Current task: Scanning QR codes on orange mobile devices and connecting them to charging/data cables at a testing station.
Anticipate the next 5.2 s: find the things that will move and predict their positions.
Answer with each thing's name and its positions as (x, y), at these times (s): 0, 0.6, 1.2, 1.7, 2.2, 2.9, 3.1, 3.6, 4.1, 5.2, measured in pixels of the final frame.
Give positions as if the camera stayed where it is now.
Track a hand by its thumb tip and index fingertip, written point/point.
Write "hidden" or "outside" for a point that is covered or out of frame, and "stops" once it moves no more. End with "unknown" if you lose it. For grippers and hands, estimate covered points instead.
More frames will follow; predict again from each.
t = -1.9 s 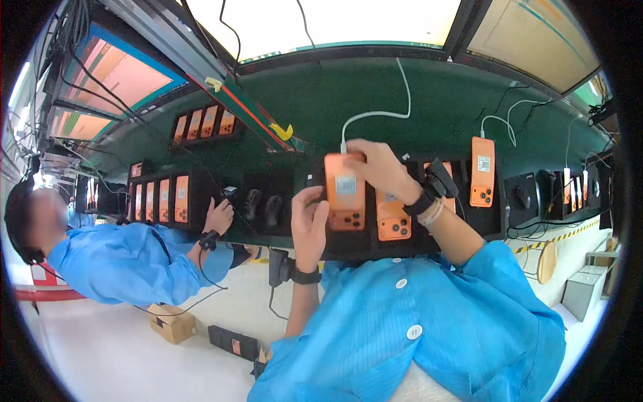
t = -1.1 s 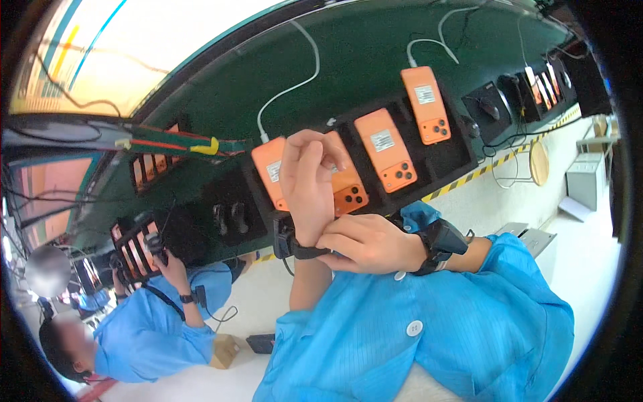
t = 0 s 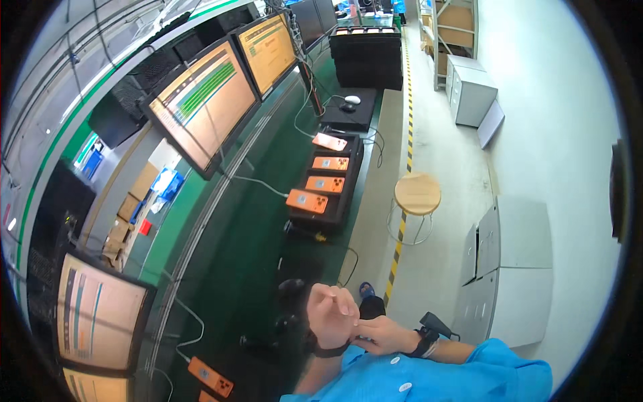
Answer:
white charging cable: (298, 116) (298, 116) (309, 113) (319, 112) (332, 102) (330, 99) (337, 100) (330, 102) (324, 100) (330, 106)
black barcode scanner: hidden (334, 132) (334, 132) (334, 132) (332, 139) (330, 156) (326, 137) (331, 134) stops
left hand: (324, 298)/(332, 294) (335, 209)/(336, 210) (326, 177)/(321, 177) (328, 170)/(306, 169) (328, 168)/(307, 168) (326, 176)/(314, 172) (328, 173)/(315, 174) (326, 162)/(321, 165) stops
right hand: (355, 343)/(352, 337) (346, 174)/(348, 175) (312, 144)/(316, 145) (317, 144)/(320, 145) (337, 143)/(338, 136) (340, 155)/(337, 151) (335, 141)/(333, 134) (330, 132)/(333, 130) (319, 147)/(318, 151) (326, 153)/(321, 154)

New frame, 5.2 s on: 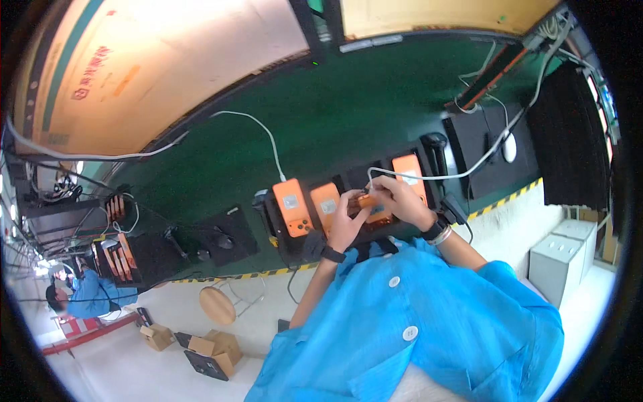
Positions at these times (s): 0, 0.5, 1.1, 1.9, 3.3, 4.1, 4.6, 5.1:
orange phone: (292, 207) (292, 207) (299, 224) stops
orange phone: (327, 206) (327, 206) (327, 206) (327, 206) (327, 206) (334, 224) (336, 217) (325, 200)
orange phone: (373, 208) (370, 177) stops
white charging cable: (256, 121) (256, 121) (271, 129) (245, 157) (256, 145) (304, 97) (294, 87) (294, 87)
white charging cable: (457, 175) (411, 115) stops
black barcode scanner: (262, 206) (262, 206) (271, 201) (310, 232) (270, 198) (266, 213) stops
left hand: (367, 208)/(361, 195) (272, 221)/(269, 218) (280, 211)/(275, 208) (321, 243)/(321, 246) (275, 203)/(270, 203) (334, 219)/(325, 212) (318, 237)/(309, 232) (318, 305)/(322, 306)
right hand: (374, 198)/(373, 185) (333, 176)/(334, 159) (291, 184)/(296, 186) (332, 202)/(332, 179) (334, 197)/(336, 184) (327, 214)/(325, 208) (336, 209)/(334, 200) (304, 236)/(304, 230)

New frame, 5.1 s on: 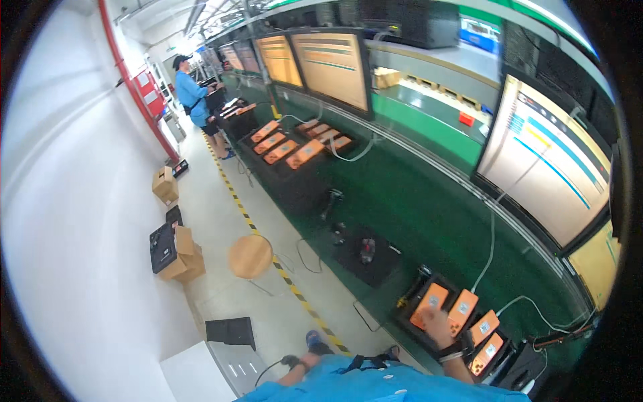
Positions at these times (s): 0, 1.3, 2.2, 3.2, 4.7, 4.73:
orange phone: (304, 154) (304, 154) (309, 159) (292, 168) (296, 158) (296, 158)
white charging cable: (360, 155) (360, 155) (360, 155) (345, 156) (330, 154) (332, 152)
black barcode scanner: (333, 201) (333, 201) (333, 201) (333, 201) (277, 149) (277, 149)
left hand: (324, 356)/(320, 359) (229, 234)/(233, 238) (288, 148)/(293, 145) (289, 151)/(295, 148) (287, 156)/(299, 148) (286, 156)/(299, 149)
right hand: (423, 315)/(423, 312) (239, 92)/(235, 94) (317, 143)/(324, 144) (312, 149)/(312, 155) (267, 162)/(276, 166) (268, 161)/(276, 165)

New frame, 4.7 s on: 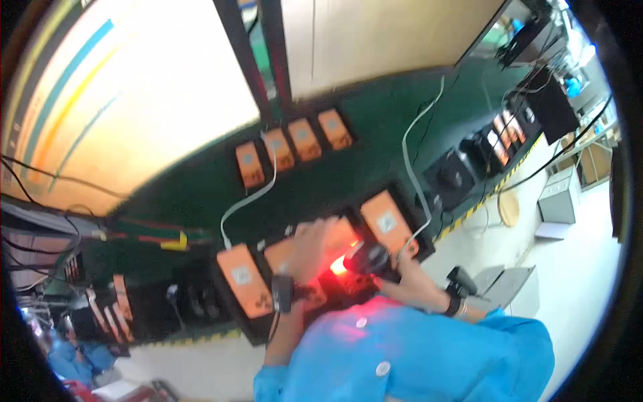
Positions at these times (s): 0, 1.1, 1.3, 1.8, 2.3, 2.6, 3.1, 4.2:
orange phone: (345, 251) (345, 251) (345, 251) (345, 251) (345, 251) (345, 251) (345, 251) (353, 263)
white charging cable: (406, 156) (405, 147) (405, 149) (402, 151) (399, 173) (403, 167) (407, 168) (406, 127)
black barcode scanner: (369, 259) (367, 256) (361, 258) (366, 259) (372, 261) (375, 260) (369, 264) (418, 195)
left hand: (348, 245)/(335, 218) (344, 246)/(336, 221) (341, 244)/(335, 221) (349, 246)/(340, 220) (354, 236)/(341, 212) (352, 242)/(342, 214) (349, 246)/(334, 219) (352, 261)/(346, 252)
right hand: (379, 282)/(394, 264) (377, 277)/(393, 256) (370, 280)/(384, 260) (376, 279)/(380, 258) (384, 273)/(383, 246) (386, 280)/(393, 256) (379, 289)/(396, 269) (408, 186)/(402, 184)

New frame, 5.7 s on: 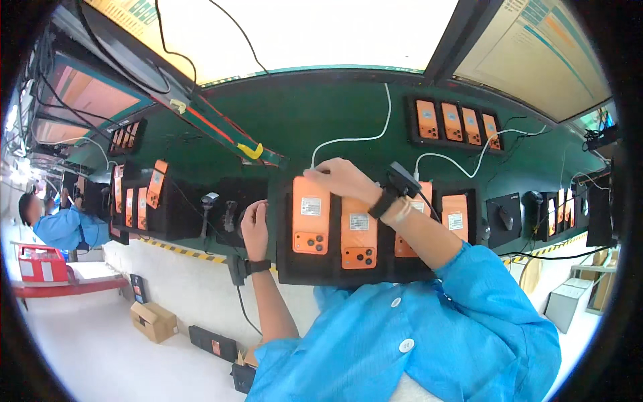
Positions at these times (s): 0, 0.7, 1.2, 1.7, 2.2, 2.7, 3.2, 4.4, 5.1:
orange phone: (359, 231) (359, 231) (359, 231) (359, 231) (359, 231) (359, 231) (361, 246) (380, 210) (531, 259)
white charging cable: (374, 138) (369, 130) (390, 138) (391, 134) (387, 148) (389, 136) (425, 156) (398, 122) (398, 122)
black barcode scanner: hidden (261, 204) (328, 242) (333, 241) (271, 204) hidden hidden hidden hidden
left hand: (264, 205)/(265, 202) (272, 216)/(268, 211) (336, 262)/(331, 270) (340, 255)/(333, 266) (279, 213)/(280, 211) (289, 210)/(282, 195) (340, 235)/(331, 211) (349, 253)/(352, 254) (519, 314)/(518, 313)
right hand: (311, 173)/(320, 171) (328, 178)/(329, 173) (364, 219)/(374, 194) (365, 221)/(374, 193) (356, 228)/(360, 202) (364, 209)/(365, 202) (363, 214)/(355, 210) (365, 193)/(365, 174) (535, 304)/(529, 297)

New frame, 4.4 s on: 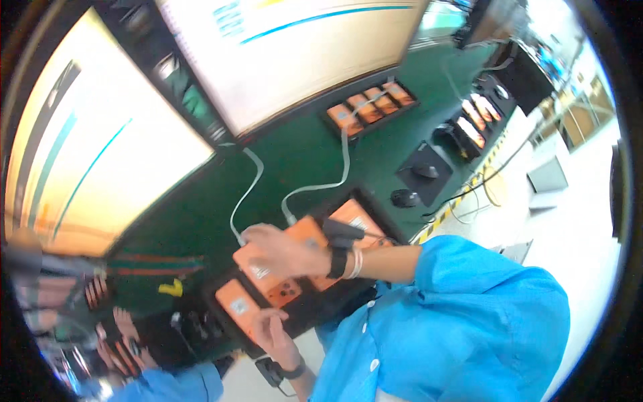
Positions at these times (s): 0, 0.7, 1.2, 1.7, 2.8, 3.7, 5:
orange phone: (267, 274) (439, 220) hidden hidden hidden hidden hidden
orange phone: hidden (485, 107) (485, 107) (481, 107) (485, 116) (482, 121) (482, 121)
white charging cable: hidden (447, 76) (447, 76) (447, 76) (447, 76) (446, 82) (461, 78)
white charging cable: hidden (484, 71) (484, 71) (484, 71) (501, 79) (509, 72) (509, 72)
left hand: (275, 315)/(278, 315) (496, 236)/(496, 235) (500, 171)/(500, 173) (473, 147)/(471, 151) (479, 136)/(477, 139) (477, 142)/(475, 145) (473, 144)/(473, 147)
right hand: (256, 264)/(248, 249) (504, 219)/(493, 219) (504, 158)/(496, 161) (474, 103)/(474, 100) (472, 96)/(470, 100) (455, 111)/(450, 111) (462, 105)/(461, 110)

